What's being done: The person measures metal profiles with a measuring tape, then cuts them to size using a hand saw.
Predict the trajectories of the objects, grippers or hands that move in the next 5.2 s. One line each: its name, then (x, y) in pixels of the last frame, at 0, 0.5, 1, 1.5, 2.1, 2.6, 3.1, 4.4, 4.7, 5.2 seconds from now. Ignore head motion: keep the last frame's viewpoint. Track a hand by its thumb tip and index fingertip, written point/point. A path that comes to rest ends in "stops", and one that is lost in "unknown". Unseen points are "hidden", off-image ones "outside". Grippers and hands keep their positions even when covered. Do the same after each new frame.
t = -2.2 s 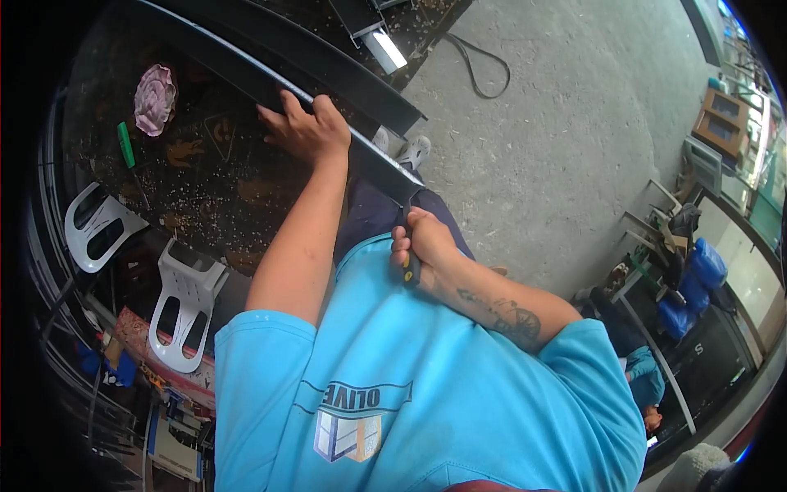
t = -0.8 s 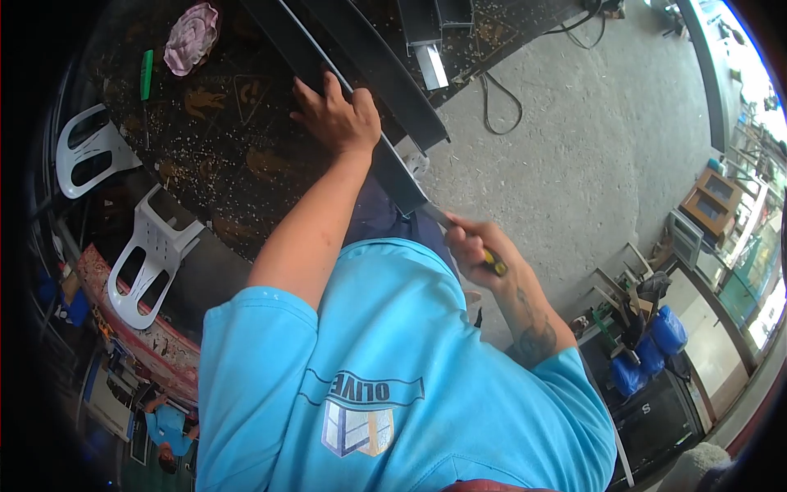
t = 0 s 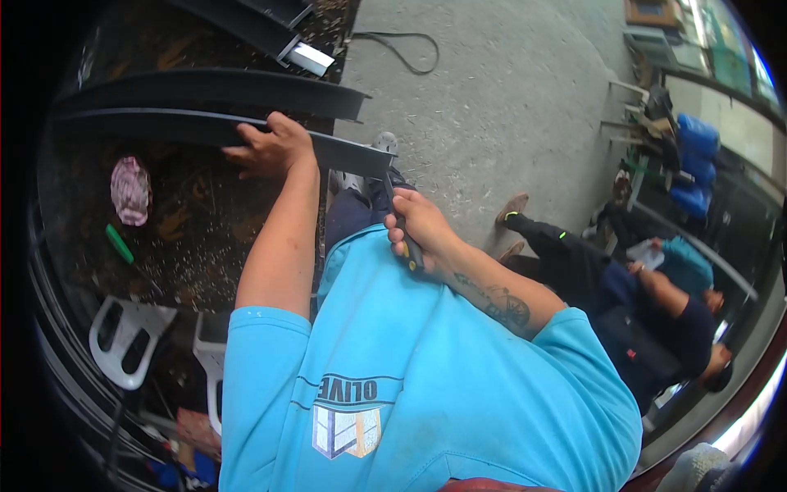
hand file with black and yellow handle: (400, 219) (399, 218) (398, 212) (402, 221) (400, 214) (409, 203) (428, 173) (406, 208) (403, 221) (479, 234)
dark metal channel profile: (215, 128) (215, 133) (207, 128) (205, 128) (199, 126) (176, 129) (178, 129) (202, 128) (201, 126) (188, 157)
dark metal channel profile: (209, 90) (209, 90) (209, 90) (209, 90) (209, 90) (209, 90) (209, 90) (209, 90) (209, 90) (175, 118)
left hand: (272, 118)/(238, 125) (273, 122)/(241, 128) (272, 122)/(237, 129) (272, 124)/(239, 130) (271, 123)/(238, 130) (269, 121)/(234, 127) (267, 123)/(234, 129) (273, 118)/(239, 123) (273, 119)/(240, 125) (299, 110)/(288, 85)
right hand: (397, 200)/(391, 194) (395, 193)/(389, 182) (395, 193)/(389, 189) (401, 198)/(395, 200) (396, 189)/(396, 207) (399, 180)/(396, 192) (410, 158)/(421, 167) (402, 192)/(391, 184) (404, 203)/(396, 195) (480, 230)/(467, 217)

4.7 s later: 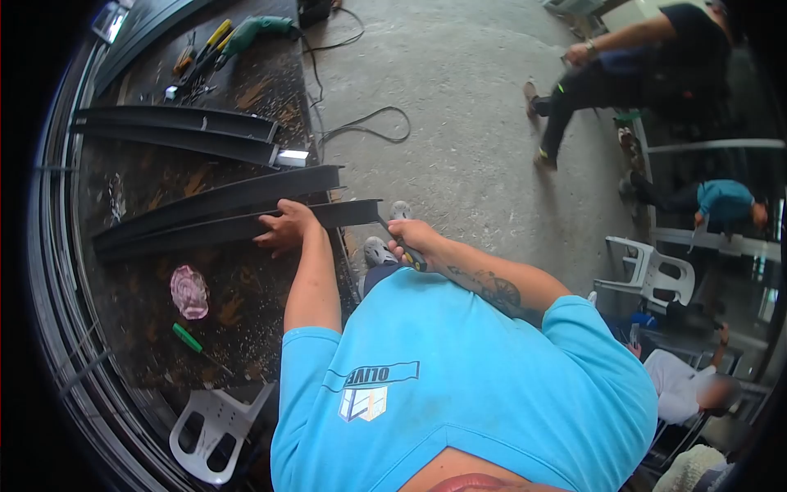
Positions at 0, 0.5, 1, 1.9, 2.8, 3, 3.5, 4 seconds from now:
hand file with black and yellow handle: (398, 242) (463, 226) (420, 220) (402, 185) (389, 187) (392, 187) (436, 211) (381, 215)
dark metal channel profile: (234, 229) (229, 253) stops
dark metal channel profile: (215, 200) (213, 199) (227, 224) (228, 237) (233, 231) stops
left hand: (281, 206)/(260, 217) (291, 189)/(278, 176) (337, 174)/(327, 190) (326, 166)/(324, 176) stops
right hand: (391, 227)/(386, 225) (460, 221)/(448, 218) (425, 219)/(433, 232) (400, 182)/(411, 193) (385, 185)/(400, 192) (389, 185)/(401, 192) (423, 194)/(418, 199) (374, 200)/(365, 202)

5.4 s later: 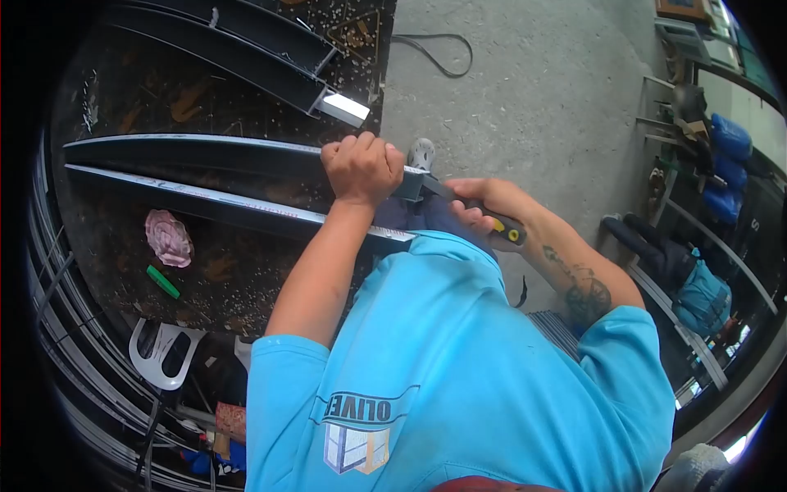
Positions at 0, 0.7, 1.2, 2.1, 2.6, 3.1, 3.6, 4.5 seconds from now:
hand file with black and yellow handle: (467, 207) (479, 186) (466, 180) (441, 244) (445, 246) (435, 232) (497, 269) (455, 244)
dark metal channel profile: (231, 156) (262, 169) (237, 173) (260, 232) (281, 243) (264, 243) (257, 247) hidden
right hand: (456, 188)/(446, 188) (460, 172)/(462, 182) (447, 173)/(443, 178) (439, 231)/(431, 215) (444, 230)/(437, 214) (430, 213)/(426, 199) (498, 263)/(483, 236) (455, 254)/(446, 229)

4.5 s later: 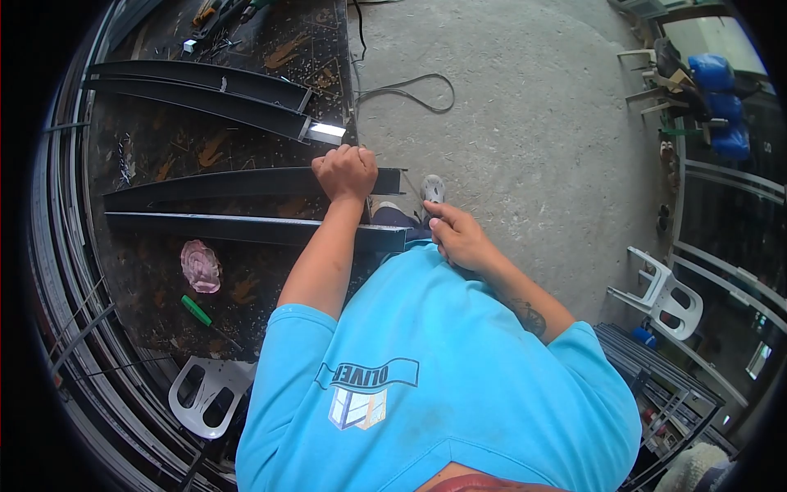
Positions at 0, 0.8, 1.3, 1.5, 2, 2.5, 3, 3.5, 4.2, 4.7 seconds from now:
hand file with black and yellow handle: (433, 215) (436, 231) (487, 184) (493, 231) (495, 189) (491, 186) (493, 245) (481, 195) (350, 137) (269, 159)
dark metal channel profile: (248, 229) (248, 229) (248, 229) (248, 229) (248, 229) (248, 229) (248, 229) (223, 233) stops
right hand: (433, 222)/(424, 206) (445, 236)/(433, 220) (493, 201)/(497, 179) (496, 205)/(500, 182) (499, 215)/(504, 196) (497, 215)/(503, 196) (495, 209)/(505, 189) (492, 215)/(496, 195) (343, 164)/(320, 139) (255, 232)/(229, 206)

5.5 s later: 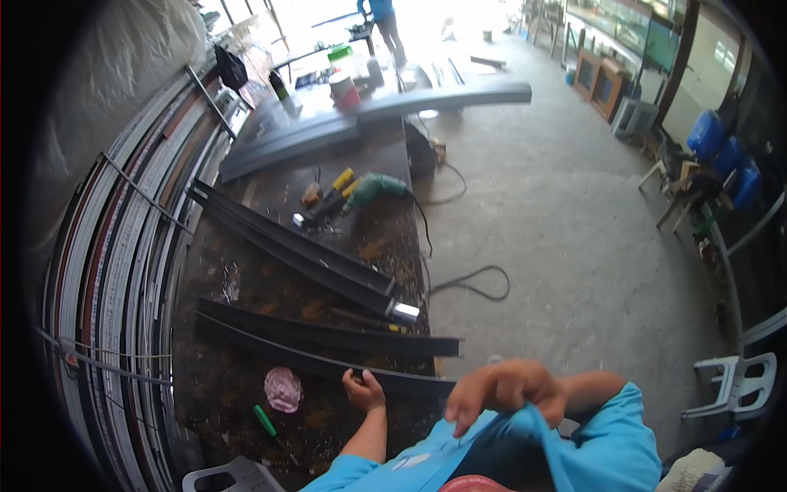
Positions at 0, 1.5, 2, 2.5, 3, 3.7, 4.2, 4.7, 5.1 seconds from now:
dark metal channel profile: (314, 365) (322, 366) (329, 367) (329, 367) (329, 367) (325, 366) (324, 367) (330, 367) (334, 369)
right hand: (518, 425)/(517, 412) (481, 470)/(490, 418) (507, 477)/(484, 427) (519, 463)/(477, 415) (493, 421)/(485, 409) (463, 448)/(472, 400) (465, 449)/(475, 402) (454, 438)/(451, 430) (513, 463)/(464, 412)

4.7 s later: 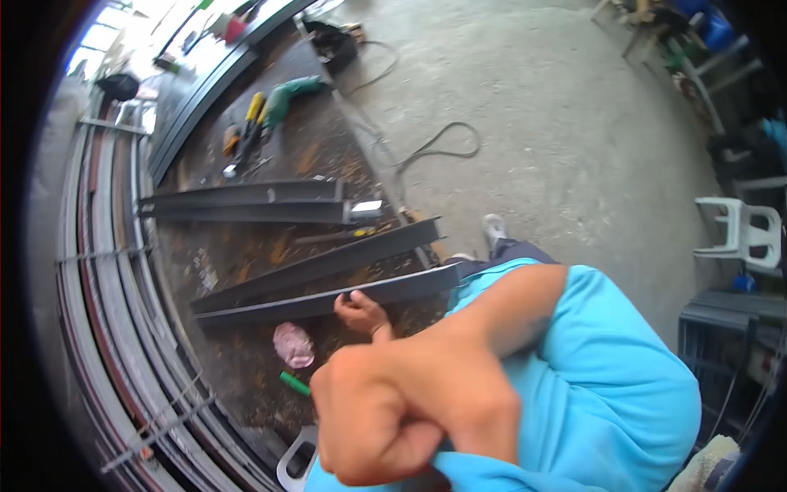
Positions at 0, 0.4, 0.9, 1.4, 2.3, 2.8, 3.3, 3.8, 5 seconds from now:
dark metal channel profile: (320, 304) (323, 305) (305, 311) (298, 317) stops
right hand: (399, 467)/(414, 418) outside/(413, 406) (418, 349)/(405, 325) (436, 285)/(425, 270) (440, 285)/(429, 271) (446, 282)/(436, 270) (454, 277)/(448, 270) stops

